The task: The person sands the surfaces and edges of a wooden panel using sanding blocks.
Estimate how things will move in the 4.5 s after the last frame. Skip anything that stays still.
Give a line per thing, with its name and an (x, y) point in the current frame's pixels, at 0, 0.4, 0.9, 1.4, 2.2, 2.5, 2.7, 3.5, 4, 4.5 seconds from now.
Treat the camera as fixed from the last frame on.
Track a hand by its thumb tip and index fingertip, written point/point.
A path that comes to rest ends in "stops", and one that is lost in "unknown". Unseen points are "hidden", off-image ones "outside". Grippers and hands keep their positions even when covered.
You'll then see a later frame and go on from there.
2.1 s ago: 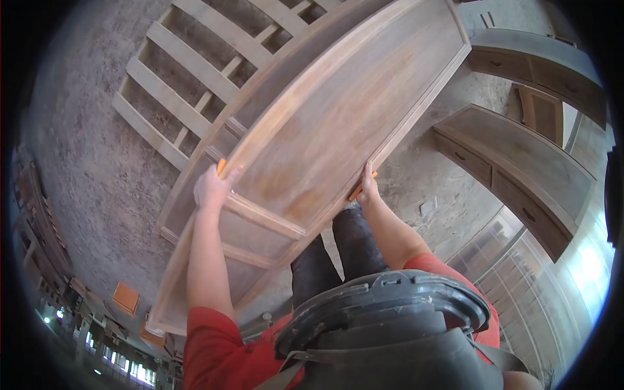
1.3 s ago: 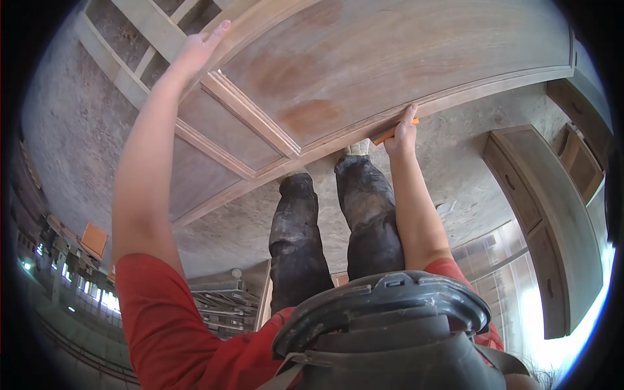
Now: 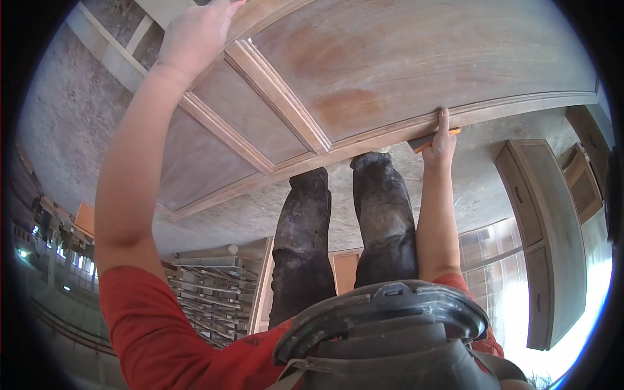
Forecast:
long framed wooden panel: (317, 93) (315, 87) (308, 91) (307, 96) (305, 86) (309, 83) (297, 84) (280, 106) stops
gray and orange sanding block: outside (238, 2) (230, 1) (231, 12) hidden hidden hidden (191, 95) (203, 104) hidden
gray and orange sanding block: (429, 140) (430, 138) (380, 157) (382, 167) hidden hidden hidden (289, 103) (311, 115) hidden
left hand: (234, 12)/(229, 9) outside outside (229, 9)/(228, 3) (219, 15)/(211, 9) (183, 1)/(170, 5) (104, 21)/(89, 11) (207, 102)/(180, 94) (202, 103)/(173, 96) unknown
right hand: (445, 110)/(438, 108) (445, 106)/(434, 113) (396, 125)/(391, 122) (397, 131)/(393, 124) (420, 123)/(397, 119) (424, 125)/(399, 121) (422, 127)/(394, 125) (258, 91)/(275, 82) (283, 105)/(294, 91) unknown

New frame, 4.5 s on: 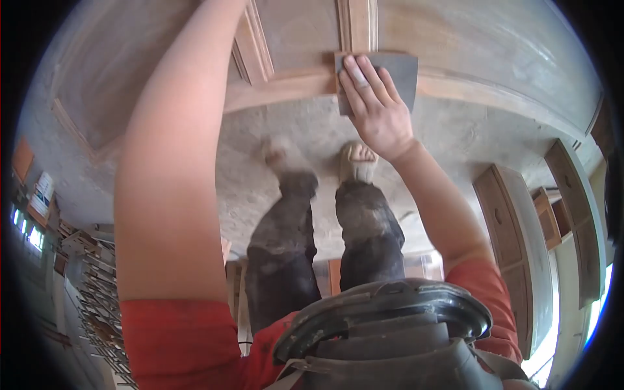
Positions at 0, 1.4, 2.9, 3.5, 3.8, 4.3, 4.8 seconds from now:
gray and orange sanding block: hidden (140, 36) (154, 41) (162, 39) (173, 44) (195, 54) (219, 67)
gray and orange sanding block: hidden outside outside (254, 30) outside (277, 56) outside

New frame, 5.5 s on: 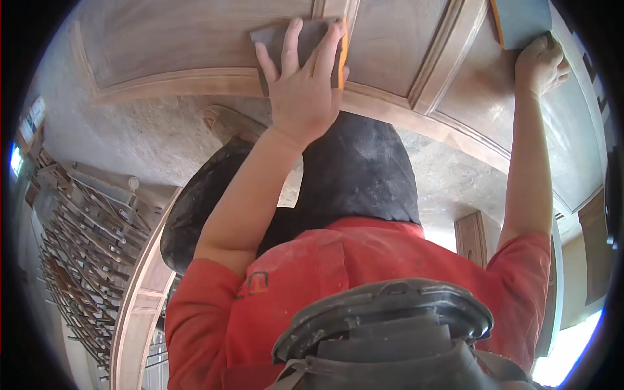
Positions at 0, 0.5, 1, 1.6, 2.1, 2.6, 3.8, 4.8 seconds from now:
gray and orange sanding block: (300, 54) (302, 47) (292, 51) (292, 52) (270, 73) (295, 123) (417, 4) (261, 28)
gray and orange sanding block: (522, 21) (516, 20) (518, 26) (515, 24) (516, 22) (517, 21) hidden (499, 4)
left hand: (337, 76)/(335, 33) (339, 65)/(335, 26) (337, 66)/(341, 34) (334, 65)/(341, 36) (311, 84)/(300, 50) (323, 136)/(330, 105) (456, 33)/outside (314, 48)/(302, 6)

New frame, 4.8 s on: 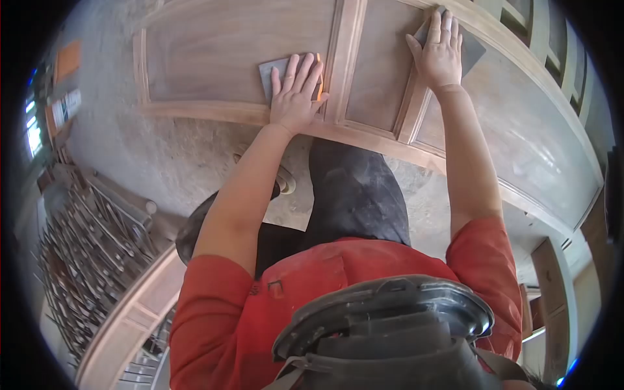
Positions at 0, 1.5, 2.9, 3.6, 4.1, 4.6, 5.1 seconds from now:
gray and orange sanding block: (291, 80) (277, 126) (152, 120) (164, 113) stops
gray and orange sanding block: (450, 45) (418, 123) (189, 98) (140, 92) (138, 67) (127, 56) (137, 99)
left hand: (326, 98)/(319, 67) (287, 133)/(284, 115) (154, 116)/(147, 117) (172, 100)/(160, 100) stops
right hand: (408, 42)/(439, 19) (389, 156)/(386, 119) (200, 124)/(181, 105) (143, 104)/(140, 102) (144, 76)/(139, 75) (137, 68)/(134, 67) (145, 110)/(136, 106)

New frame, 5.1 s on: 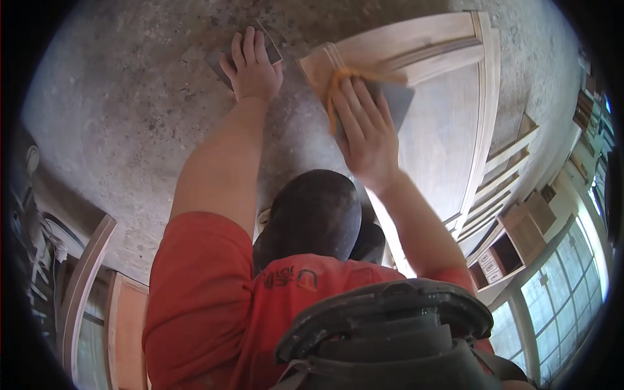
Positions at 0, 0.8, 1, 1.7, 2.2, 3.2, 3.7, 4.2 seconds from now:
gray and orange sanding block: (246, 57) (248, 55) (249, 55) (251, 50) (244, 46) (233, 48) hidden hidden
gray and orange sanding block: (372, 103) (492, 48) (493, 50) (496, 54) (491, 110) (477, 125) (451, 127) (439, 182)
left hand: (274, 59)/(257, 31) (268, 62)/(256, 32) (271, 61)/(257, 32) (272, 59)/(259, 31) (270, 62)/(255, 33) (263, 66)/(249, 35) (262, 63)/(250, 33) (256, 62)/(242, 35)
right hand: (331, 115)/(332, 82) (468, 46)/(472, 26) (473, 47)/(477, 30) (469, 25)/(490, 19) (463, 103)/(485, 90) (437, 106)/(475, 96) (421, 124)/(455, 102) (423, 168)/(449, 168)

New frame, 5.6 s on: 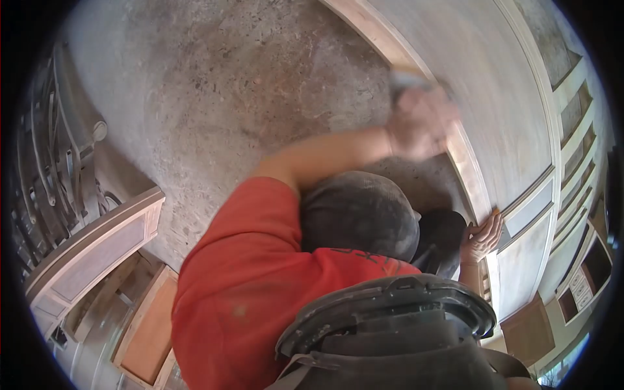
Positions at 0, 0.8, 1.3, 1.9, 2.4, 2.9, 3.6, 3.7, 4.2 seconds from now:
gray and orange sanding block: (419, 97) (463, 139) (499, 200) (516, 214) (532, 197) (533, 198) (547, 232) (548, 224) (555, 216)
gray and orange sanding block: (492, 230) (489, 222) (519, 267) (532, 260) (553, 202) (555, 191) (538, 271) stops
left hand: (438, 113)/(447, 102) (458, 167)/(472, 151) (486, 208)/(503, 209) (508, 230)/(520, 216) (523, 208)/(539, 194) (523, 210)/(539, 196) (544, 235)/(552, 230) (544, 230)/(552, 227) (553, 219)/(563, 214)
right hand: (479, 222)/(495, 213) (471, 222)/(484, 208) (518, 266)/(528, 264) (526, 253)/(538, 252) (546, 208)/(558, 194) (551, 193)/(565, 181) (544, 260)/(548, 264) stops

